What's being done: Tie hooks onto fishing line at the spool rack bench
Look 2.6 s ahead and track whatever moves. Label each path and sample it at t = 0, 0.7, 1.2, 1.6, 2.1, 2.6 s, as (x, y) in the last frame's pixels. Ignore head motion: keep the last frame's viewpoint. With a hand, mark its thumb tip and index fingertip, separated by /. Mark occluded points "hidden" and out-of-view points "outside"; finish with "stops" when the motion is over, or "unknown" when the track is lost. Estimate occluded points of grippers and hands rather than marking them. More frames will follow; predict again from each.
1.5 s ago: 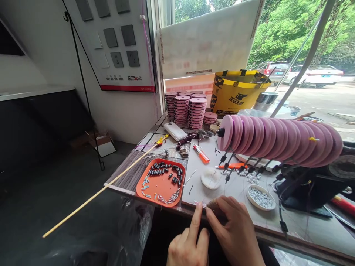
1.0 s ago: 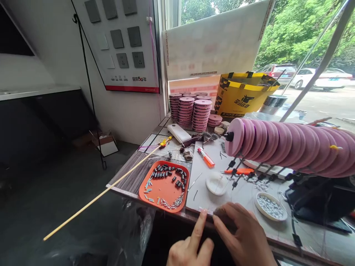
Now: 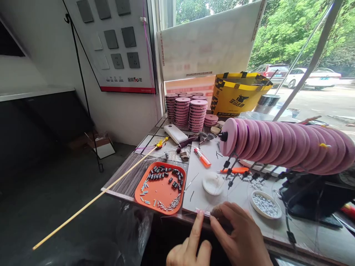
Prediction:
left hand: (194, 237)/(203, 249) (192, 238)/(192, 253) (190, 239)/(196, 250) unknown

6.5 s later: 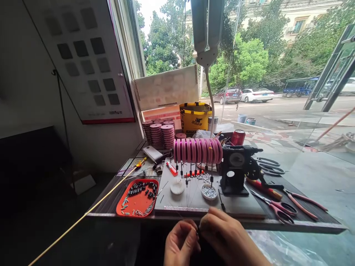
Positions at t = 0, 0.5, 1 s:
left hand: (196, 230)/(194, 232) (198, 240)/(197, 232) (196, 238)/(202, 228)
right hand: (203, 227)/(207, 240) (201, 235)/(203, 246) (199, 232)/(207, 246)

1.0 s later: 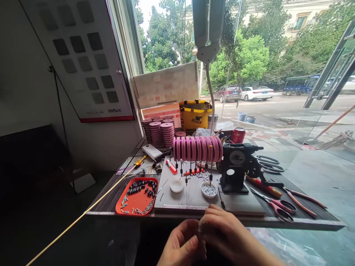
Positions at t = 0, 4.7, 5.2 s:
right hand: (199, 230)/(207, 245) (240, 206)/(234, 212) unknown

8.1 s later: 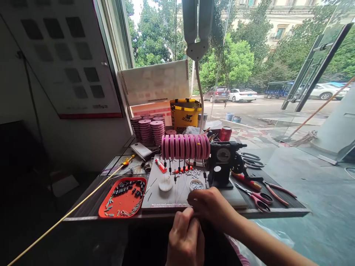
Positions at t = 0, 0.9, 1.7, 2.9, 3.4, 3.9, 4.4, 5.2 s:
left hand: (194, 224)/(206, 220) (211, 230)/(207, 228) (210, 227)/(215, 235) (205, 220)/(207, 227) (206, 227)/(207, 225) (206, 226)/(204, 223) (204, 225)/(205, 225) (202, 217)/(207, 222)
right hand: (191, 200)/(191, 210) (225, 248)/(212, 244) (217, 240)/(222, 257) (203, 216)/(199, 222) (214, 238)/(212, 244) (215, 237)/(209, 244) (213, 242)/(204, 246) (202, 206)/(202, 208)

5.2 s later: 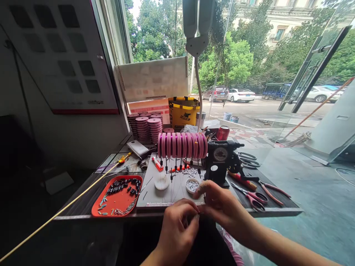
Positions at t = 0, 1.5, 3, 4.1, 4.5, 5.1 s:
left hand: (197, 217)/(202, 222) (198, 222)/(201, 226) (198, 225)/(195, 225) (192, 224)/(190, 220) (194, 219)/(198, 224) (192, 226)/(192, 223)
right hand: (198, 206)/(198, 208) (197, 208)/(196, 209) (197, 235)/(197, 243) (196, 238)/(200, 244) (191, 215)/(198, 225) (199, 239)/(197, 243)

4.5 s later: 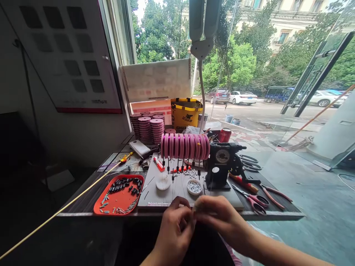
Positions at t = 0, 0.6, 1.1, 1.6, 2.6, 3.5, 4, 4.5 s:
left hand: (196, 220)/(199, 225) (194, 227)/(194, 224) (189, 220)/(200, 220) (192, 227)/(193, 223) (194, 229)/(206, 229) (209, 239)/(207, 231) (213, 239)/(210, 237) (217, 238)/(216, 246)
right hand: (193, 215)/(200, 225) (201, 240)/(199, 244) (190, 206)/(197, 212) (201, 243)/(195, 244) (187, 209)/(196, 214) (222, 254)/(212, 254) (221, 249)/(222, 251) (223, 233)/(231, 248)

